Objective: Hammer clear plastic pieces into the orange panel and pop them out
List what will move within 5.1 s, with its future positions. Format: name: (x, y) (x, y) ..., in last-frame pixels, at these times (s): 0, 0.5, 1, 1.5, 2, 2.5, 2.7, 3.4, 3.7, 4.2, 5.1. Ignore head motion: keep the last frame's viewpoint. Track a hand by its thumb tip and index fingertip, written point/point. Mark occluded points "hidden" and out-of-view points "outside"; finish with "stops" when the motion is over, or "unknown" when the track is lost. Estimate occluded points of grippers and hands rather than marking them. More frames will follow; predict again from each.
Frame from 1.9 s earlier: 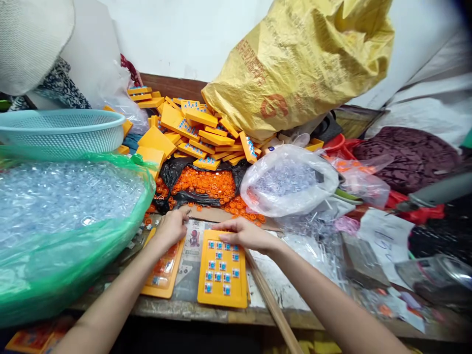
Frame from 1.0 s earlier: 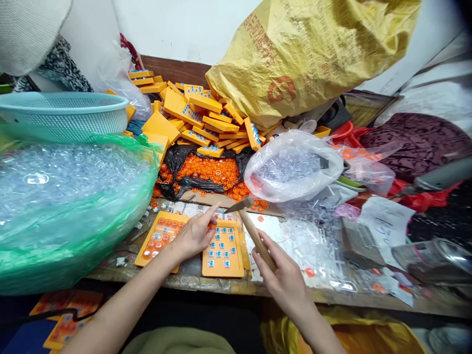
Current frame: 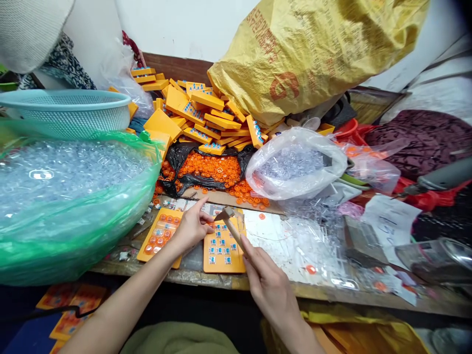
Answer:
small wooden-handled hammer: (243, 248) (242, 248) (240, 247) (257, 257) (248, 252) (254, 250) (244, 250) (261, 255) (260, 250) (258, 256) (267, 252)
left hand: (213, 230)/(208, 198) (214, 232)/(208, 198) (213, 232)/(210, 200) (207, 198)/(211, 194) (207, 195)/(210, 198) (217, 223)/(223, 204) (216, 223)/(222, 202) (203, 195)/(207, 196) (222, 219)/(227, 206) (221, 214)/(223, 202) (229, 222)/(237, 204)
right hand: (250, 260)/(239, 233) (250, 263)/(240, 236) (249, 262)/(236, 235) (243, 265)/(254, 239) (233, 260)/(247, 233) (251, 257)/(247, 232) (246, 258)/(239, 235) (252, 248)/(261, 233) (254, 255)/(255, 233) (254, 257)/(254, 237) (259, 252)/(262, 233)

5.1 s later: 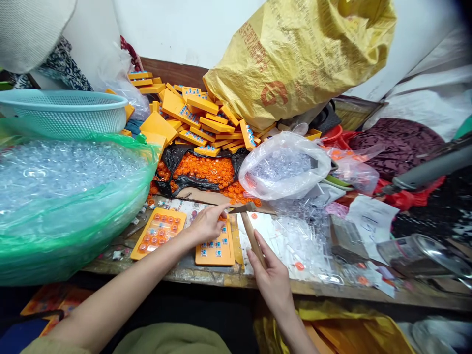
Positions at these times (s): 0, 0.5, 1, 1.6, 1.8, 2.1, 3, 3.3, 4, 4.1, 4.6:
small wooden-handled hammer: (257, 249) (264, 249) (267, 254) (258, 263) (255, 263) (258, 260) (261, 261) (252, 268) (259, 264) stops
left hand: (222, 221)/(230, 205) (224, 221)/(226, 202) (229, 205)/(233, 205) (226, 232)/(231, 217) (224, 231)/(230, 215) (222, 230)/(227, 211) (198, 208)/(204, 197) (213, 239)/(223, 216) (203, 215)/(208, 204) (187, 197)/(191, 194) (190, 194)/(194, 187)
right hand: (250, 250)/(253, 231) (258, 249)/(260, 230) (257, 245)/(267, 232) (254, 269)/(252, 247) (252, 268)/(248, 245) (257, 268)/(253, 243) (254, 265)/(259, 246) (248, 275)/(246, 252) (252, 269)/(255, 250) stops

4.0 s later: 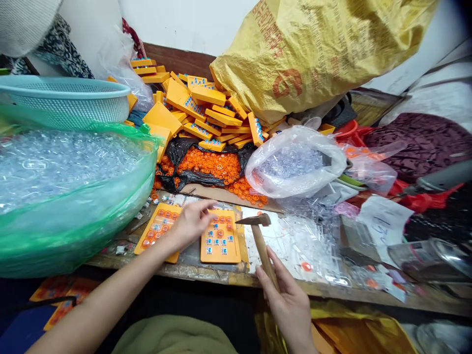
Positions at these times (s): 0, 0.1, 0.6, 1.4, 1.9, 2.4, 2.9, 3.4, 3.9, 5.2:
small wooden-handled hammer: (266, 264) (267, 262) (267, 262) (246, 273) (238, 275) (265, 262) (264, 265) (254, 273) (247, 277) (270, 273)
left hand: (208, 211)/(213, 200) (191, 192)/(196, 189) (195, 189)/(199, 182) (208, 242)/(215, 221) (205, 243)/(212, 217) (198, 188)/(201, 186) (200, 188)/(203, 190) (220, 241)/(223, 221) (217, 241)/(218, 218) (224, 243)/(233, 227)
right hand: (258, 268)/(262, 249) (260, 265)/(266, 246) (260, 266)/(263, 247) (246, 285)/(243, 259) (246, 288)/(237, 262) (256, 260)/(266, 242) (255, 260)/(263, 240) (254, 282)/(253, 257) (254, 287)/(246, 260) (264, 285)/(265, 263)

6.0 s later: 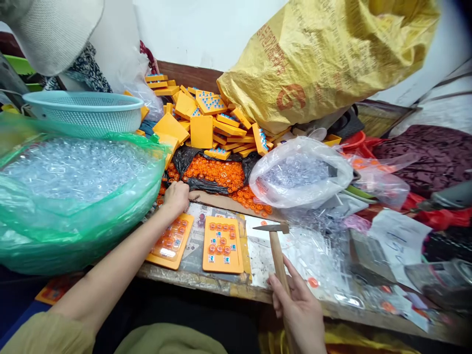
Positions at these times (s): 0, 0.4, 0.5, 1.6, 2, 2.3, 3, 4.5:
orange calculator panel with blue key sockets: (223, 245) (223, 245) (223, 245) (223, 245) (226, 243) (229, 249) (224, 262) (223, 262)
small wooden-handled hammer: (281, 273) (278, 274) (274, 282) (274, 266) (262, 264) stops
left hand: (188, 193)/(191, 194) (209, 211)/(216, 200) (214, 230)/(223, 217) (210, 248)/(206, 226) (215, 235)/(204, 221) (225, 236)/(226, 229) (215, 244)/(220, 233) (217, 257)/(218, 241)
right hand: (270, 270)/(281, 255) (270, 278)/(277, 261) (268, 287)/(271, 268) (268, 268)/(271, 253) (243, 264)/(239, 250) (289, 238)/(284, 231) (226, 255)/(217, 251) (303, 236)/(289, 226)

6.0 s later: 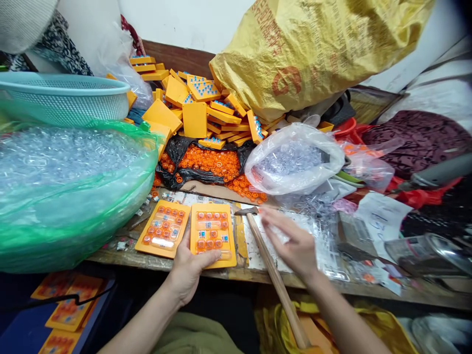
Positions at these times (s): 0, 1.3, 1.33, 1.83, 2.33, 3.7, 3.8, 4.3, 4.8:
left hand: (223, 250)/(210, 225) (225, 255)/(210, 231) (225, 255)/(211, 232) (225, 264)/(212, 234) (223, 259)/(211, 234) (200, 229)/(204, 222) (200, 227)/(204, 222) (194, 224)/(207, 218) (198, 227)/(210, 222)
right hand: (264, 220)/(253, 211) (227, 246)/(224, 237) (227, 245)/(226, 239) (223, 252)/(241, 236) (223, 256)/(231, 244) (110, 174)/(104, 183) (110, 177)/(105, 183) (109, 161)/(110, 159) (210, 241)/(200, 237)

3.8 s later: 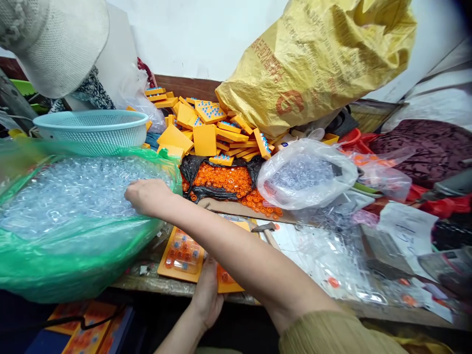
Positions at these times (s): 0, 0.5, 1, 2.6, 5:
orange calculator panel with blue key sockets: (232, 258) (238, 267) (241, 265) (192, 244) hidden
orange calculator panel with fitted keys: (183, 253) (183, 253) (183, 253) (186, 270) hidden
left hand: (224, 249)/(225, 242) (219, 246)/(228, 238) (222, 249)/(232, 242) (182, 238)/(181, 229) unknown
right hand: (137, 201)/(131, 207) (145, 190)/(143, 187) (237, 265)/(225, 260) (184, 245)/(215, 223) (177, 251)/(174, 246)

